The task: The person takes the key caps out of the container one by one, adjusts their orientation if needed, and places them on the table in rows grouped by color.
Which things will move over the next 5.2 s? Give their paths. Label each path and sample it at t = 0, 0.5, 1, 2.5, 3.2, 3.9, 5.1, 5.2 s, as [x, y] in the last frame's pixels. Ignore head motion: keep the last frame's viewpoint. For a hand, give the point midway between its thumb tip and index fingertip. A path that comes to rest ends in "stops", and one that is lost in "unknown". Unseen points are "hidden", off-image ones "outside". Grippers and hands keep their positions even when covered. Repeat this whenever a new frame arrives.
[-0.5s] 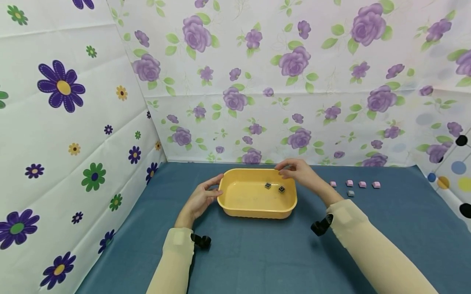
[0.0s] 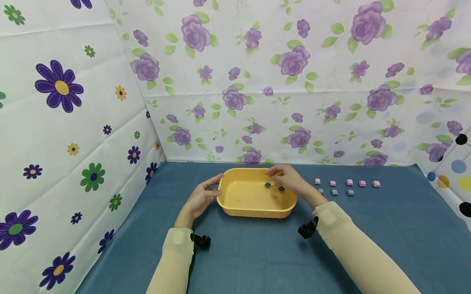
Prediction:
gray key cap: [267, 185] [267, 185] [262, 190] [260, 184] [258, 183] [259, 184] [264, 172] [267, 172]
right hand: [266, 174] [262, 177] [258, 182] [253, 187] [253, 182] [254, 183] [259, 172] [262, 171]

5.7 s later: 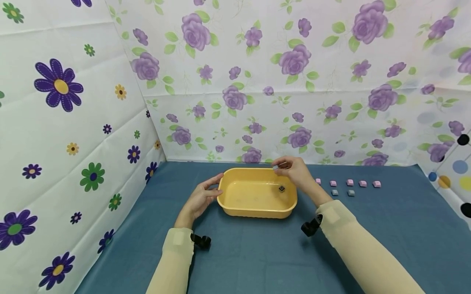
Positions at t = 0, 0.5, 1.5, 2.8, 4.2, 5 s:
gray key cap: [275, 167] [285, 163] [314, 166] [351, 177] [363, 192] [363, 193]
right hand: [270, 167] [278, 163] [307, 165] [342, 173] [355, 189] [356, 190]

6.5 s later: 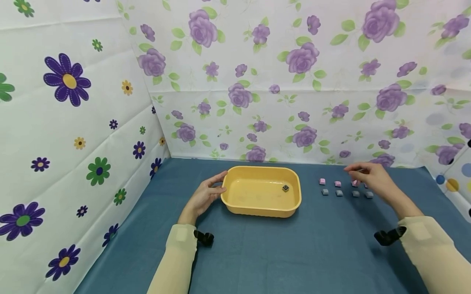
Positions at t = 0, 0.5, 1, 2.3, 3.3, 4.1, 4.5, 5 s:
gray key cap: [286, 188] [286, 188] [286, 188] [286, 188] [286, 188] [274, 189] [269, 191] [267, 189]
right hand: [341, 169] [341, 166] [330, 163] [291, 164] [271, 175] [261, 180] [260, 182] [262, 191]

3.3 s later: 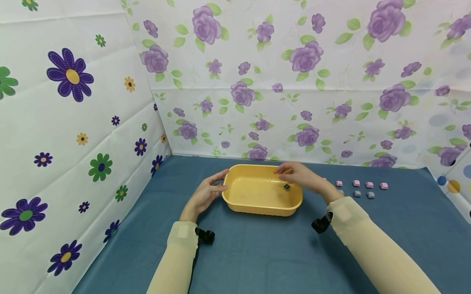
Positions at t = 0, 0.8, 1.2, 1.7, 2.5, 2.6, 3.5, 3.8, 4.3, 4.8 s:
gray key cap: [287, 186] [276, 188] [271, 190] [269, 188] [265, 181] [265, 181] [266, 180] [267, 179] [276, 174] [293, 172]
right hand: [272, 174] [262, 178] [262, 181] [263, 189] [260, 180] [260, 180] [261, 180] [261, 178] [269, 173] [287, 169]

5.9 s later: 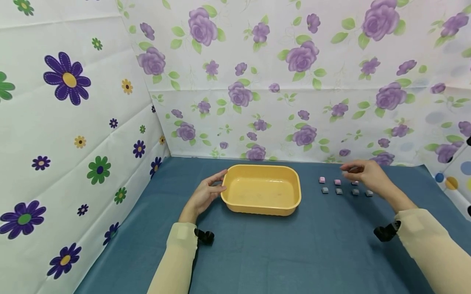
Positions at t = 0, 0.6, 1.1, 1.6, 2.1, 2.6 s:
gray key cap: [344, 172] [364, 178] [379, 187] [382, 192] stops
right hand: [335, 170] [354, 174] [369, 183] [372, 189] [374, 190] [376, 183]

